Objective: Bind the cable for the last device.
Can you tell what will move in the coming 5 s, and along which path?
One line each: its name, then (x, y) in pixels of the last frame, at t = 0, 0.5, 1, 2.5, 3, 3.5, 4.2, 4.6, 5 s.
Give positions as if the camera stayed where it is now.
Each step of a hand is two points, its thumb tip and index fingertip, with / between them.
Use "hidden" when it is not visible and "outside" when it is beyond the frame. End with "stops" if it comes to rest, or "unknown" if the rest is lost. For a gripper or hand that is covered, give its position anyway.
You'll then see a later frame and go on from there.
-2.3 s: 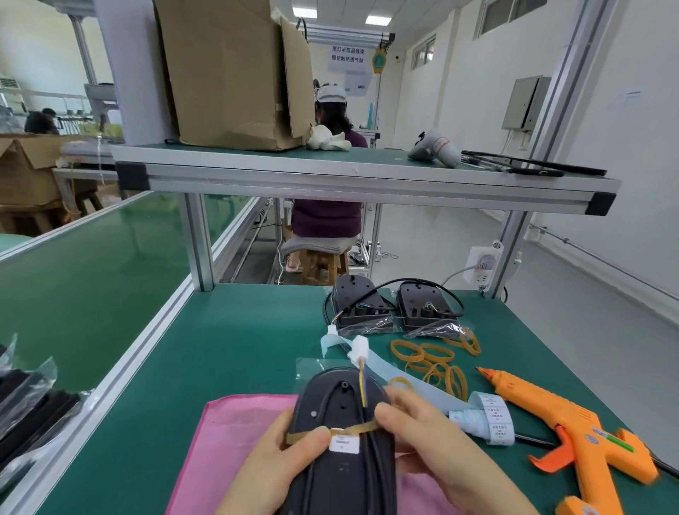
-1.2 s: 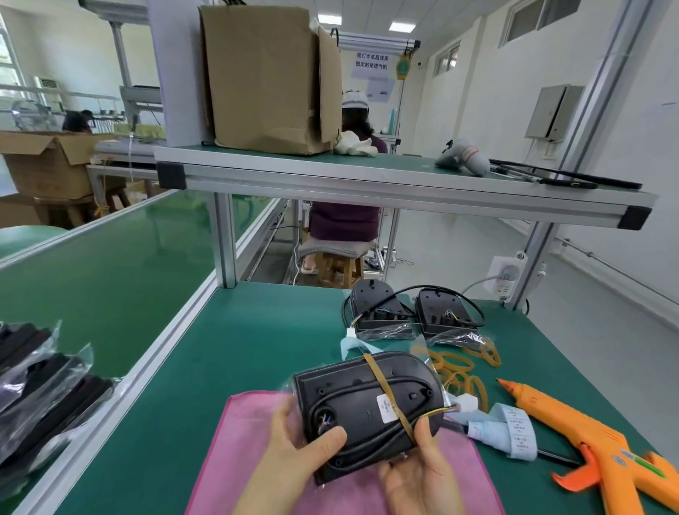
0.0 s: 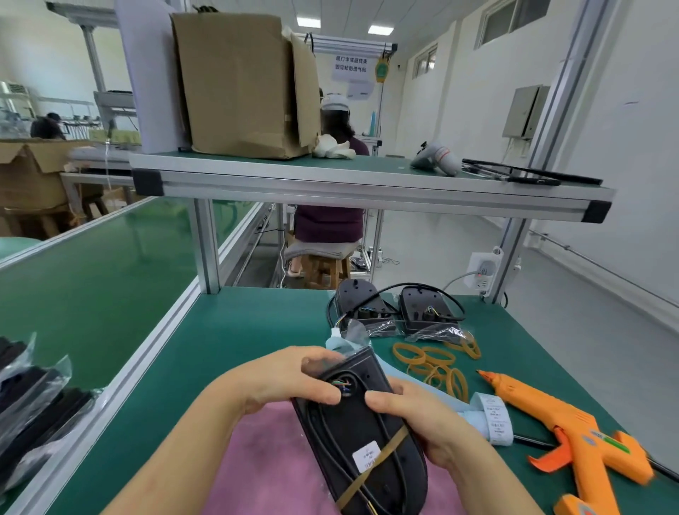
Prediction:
black device with coiled cable and white label: (361, 441) (355, 451) (369, 438) (339, 438) (339, 441) (343, 447) (347, 453) (360, 444) (369, 435)
tan rubber band: (403, 386) (403, 386) (409, 381) (316, 348) hidden hidden (371, 389) (369, 374) (361, 372)
left hand: (341, 396)/(351, 361) (318, 347)/(318, 364) (416, 364)/(402, 368) (303, 364)/(304, 362) unknown
right hand: (359, 406)/(350, 394) (366, 422)/(348, 410) (363, 417)/(358, 400) (360, 428)/(347, 395) (356, 435)/(344, 385) (356, 430)/(339, 407) (353, 431)/(335, 420) (374, 425)/(355, 412) (378, 411)/(369, 407)

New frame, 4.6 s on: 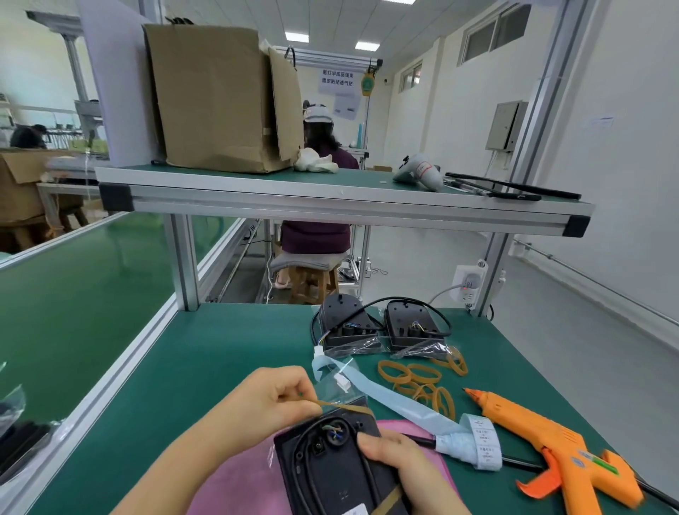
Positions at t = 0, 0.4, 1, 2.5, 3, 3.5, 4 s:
black device with coiled cable and white label: (339, 478) (349, 468) (345, 473) (355, 465) (335, 461) (335, 475) (333, 480)
tan rubber band: (345, 407) (338, 403) (348, 405) (351, 421) (332, 414) (342, 436) (341, 441)
left hand: (320, 409)/(312, 408) (294, 412)/(284, 418) (310, 403)/(316, 406) (304, 430)/(296, 431) unknown
right hand: (354, 458)/(335, 442) (358, 442)/(350, 435) (344, 450)/(346, 440) (374, 430)/(364, 421) (371, 411)/(364, 393) (378, 421)/(378, 427) (379, 450)/(380, 452)

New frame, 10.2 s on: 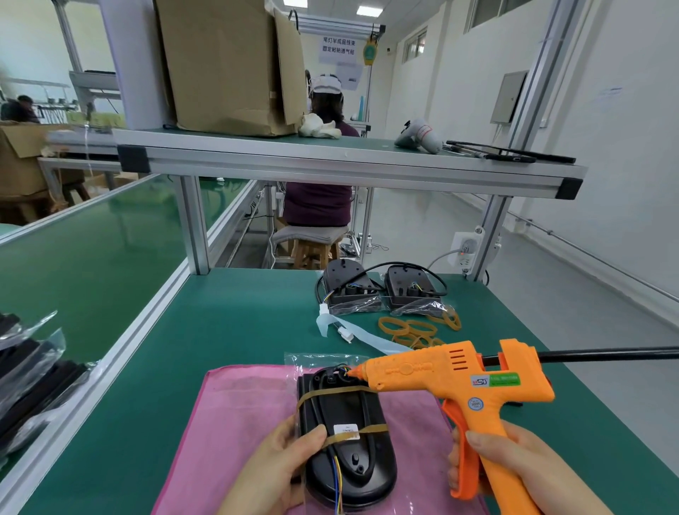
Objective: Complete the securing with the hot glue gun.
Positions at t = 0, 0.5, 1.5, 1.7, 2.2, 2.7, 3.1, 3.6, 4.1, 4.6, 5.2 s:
black device with coiled cable and white label: (346, 435) (346, 435) (348, 432) (349, 431) (348, 431) (349, 432) (346, 428) (329, 410) (285, 431) (185, 381) outside
tan rubber band: (337, 391) (338, 391) (338, 390) (339, 389) (338, 390) (339, 390) (336, 386) (326, 367) (324, 399) (241, 365) outside
orange hot glue gun: (468, 377) (470, 376) (541, 345) (534, 356) (530, 365) (526, 369) (524, 379) (522, 378) (513, 359) stops
left hand: (335, 442)/(327, 419) (332, 442)/(329, 418) (328, 437)/(333, 414) (329, 438)/(332, 413) (325, 435)/(330, 414) (330, 439)/(331, 414) (325, 435)/(335, 417) (304, 411)/(320, 397) (256, 411)/(286, 391) (127, 389)/(196, 388) outside

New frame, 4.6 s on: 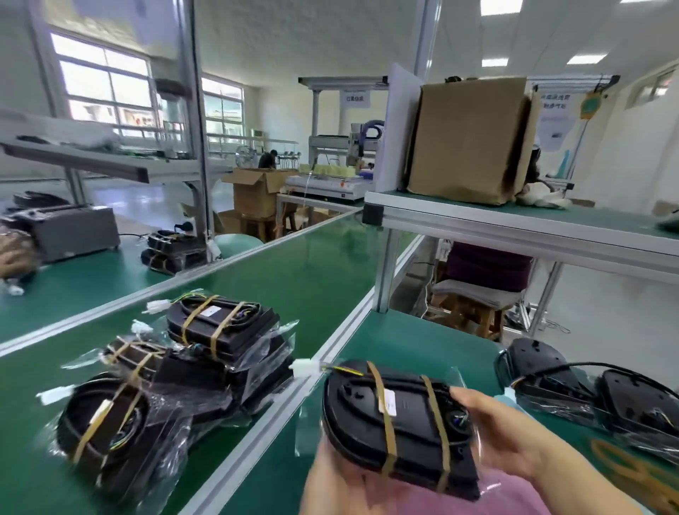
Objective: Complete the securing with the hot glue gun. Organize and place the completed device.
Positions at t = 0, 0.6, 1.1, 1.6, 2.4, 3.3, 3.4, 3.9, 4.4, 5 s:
black device with coiled cable and white label: (398, 427) (188, 299) (136, 322) (140, 326) (233, 316) hidden hidden hidden hidden hidden
tan rubber band: (438, 430) (199, 304) (148, 323) (144, 327) hidden hidden hidden hidden hidden hidden
black device with loose cable: (642, 409) (642, 409) (642, 409) (642, 409) (642, 409) (642, 409) (642, 409) (643, 410) (641, 408) (640, 371)
left hand: (341, 407)/(389, 431) (198, 352)/(220, 339) (158, 356)/(183, 350) (152, 364)/(177, 354) (372, 362)/(396, 367) (538, 468)/(549, 486) (537, 469)/(549, 486) (539, 468)/(544, 488) (541, 466)/(550, 480) (536, 459)/(547, 475)
right hand: (437, 403)/(415, 397) (220, 286)/(223, 300) (176, 295)/(189, 312) (185, 301)/(206, 316) (413, 351)/(407, 358) (651, 429)/outside (639, 421)/(675, 419) (654, 403)/outside (660, 407)/(673, 425) (657, 367)/(665, 374)

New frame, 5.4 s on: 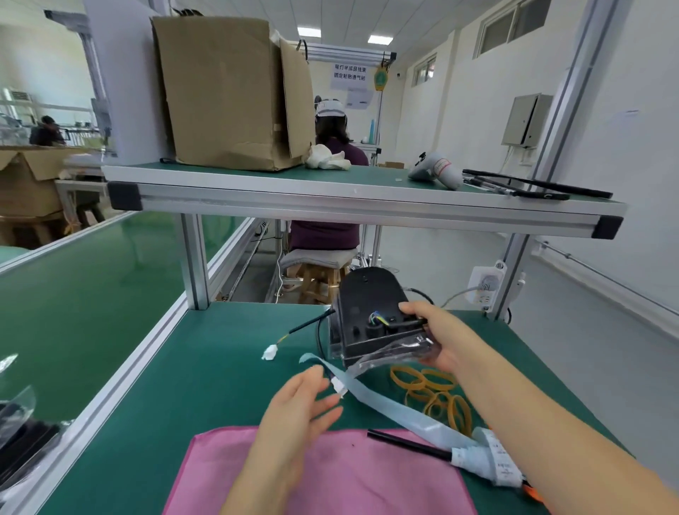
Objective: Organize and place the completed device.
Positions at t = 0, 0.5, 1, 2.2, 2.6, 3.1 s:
black device with loose cable: (377, 315) (312, 477) outside outside outside outside
white label roll with blue backing strip: (491, 459) (491, 459) (491, 459) (488, 457) (481, 462) (470, 475)
left hand: (320, 371)/(330, 374) (291, 487)/(281, 445) outside/(301, 509) outside/(281, 492) (337, 471)/(335, 454) (443, 459)/(440, 465)
right hand: (394, 308)/(396, 319) (338, 482)/(331, 483) (353, 513)/outside (477, 439)/(508, 460) (466, 440)/(478, 467) (449, 494)/(443, 494)

